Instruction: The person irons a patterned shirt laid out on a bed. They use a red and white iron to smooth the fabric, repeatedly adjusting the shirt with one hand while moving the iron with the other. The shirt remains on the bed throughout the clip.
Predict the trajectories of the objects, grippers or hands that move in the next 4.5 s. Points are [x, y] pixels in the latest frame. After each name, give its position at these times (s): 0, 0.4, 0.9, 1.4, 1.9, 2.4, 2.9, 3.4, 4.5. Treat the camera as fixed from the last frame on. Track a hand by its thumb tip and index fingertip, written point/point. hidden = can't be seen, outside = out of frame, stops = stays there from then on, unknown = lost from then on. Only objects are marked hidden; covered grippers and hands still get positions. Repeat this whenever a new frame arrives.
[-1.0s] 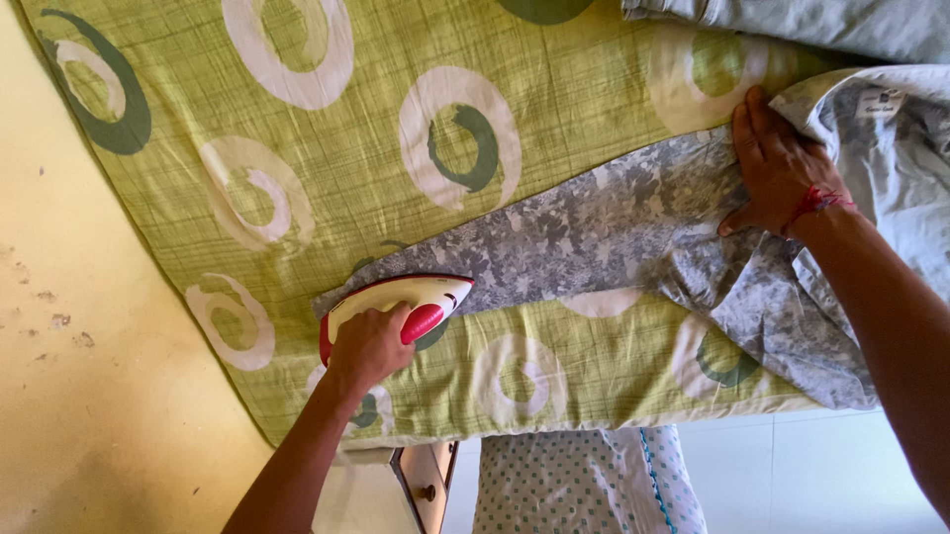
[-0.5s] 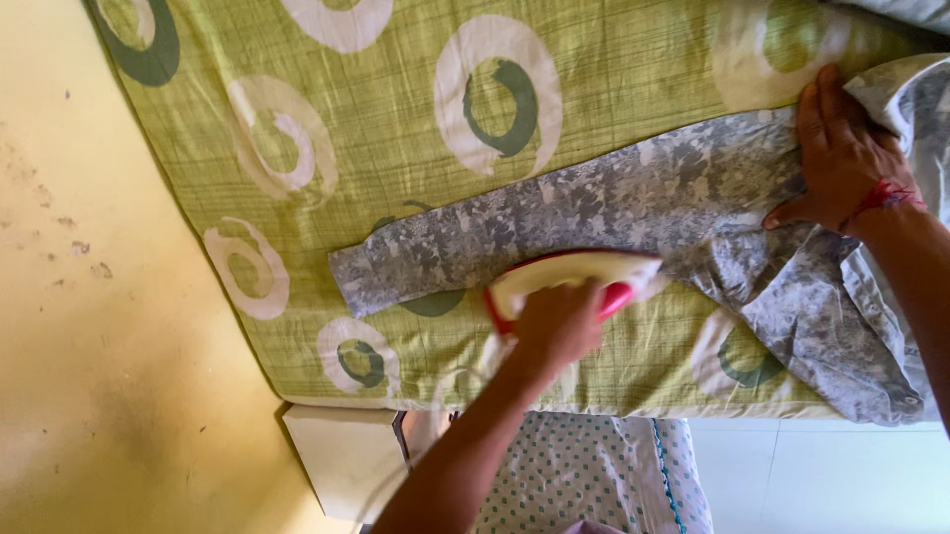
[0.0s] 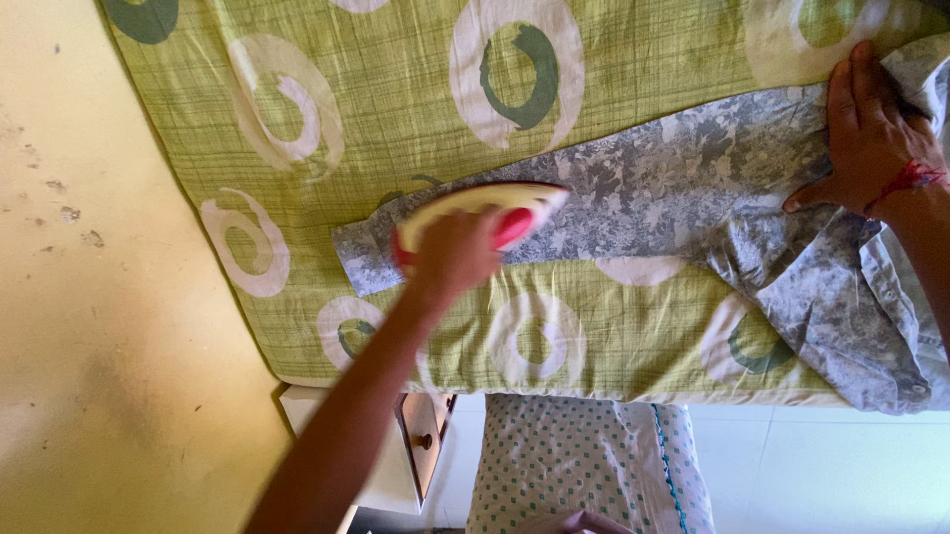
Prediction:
red and white iron: [478, 224] [418, 219] [691, 142] [415, 224] [675, 137] [451, 245] [546, 239] [708, 165] [707, 203]
left hand: [491, 252]/[499, 205] [430, 226]/[427, 204] [720, 158]/[716, 138] [423, 238]/[420, 213] [705, 159]/[688, 131] [442, 239]/[429, 228] [551, 252]/[548, 217] [734, 174]/[714, 144] [742, 210]/[711, 180]
right hand: [778, 208]/[850, 56] [779, 208]/[846, 50] [785, 220]/[850, 60] [797, 211]/[852, 60] [786, 218]/[853, 57] [786, 216]/[850, 62] [793, 216]/[862, 54] [797, 214]/[863, 52] [804, 218]/[878, 52]

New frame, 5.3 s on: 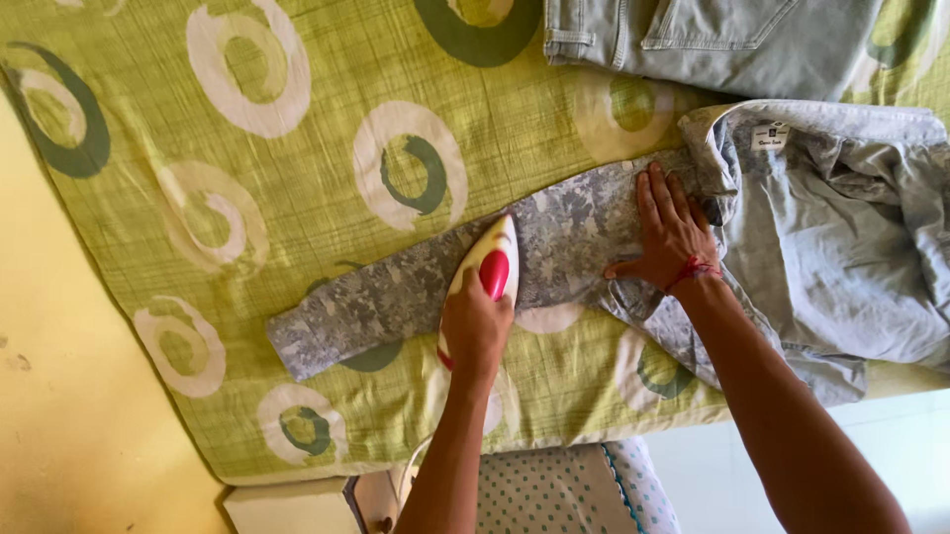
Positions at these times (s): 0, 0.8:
red and white iron: [481, 291] [342, 295]
left hand: [499, 290]/[476, 276] [357, 306]/[354, 285]
right hand: [606, 277]/[644, 169] [614, 287]/[665, 173]

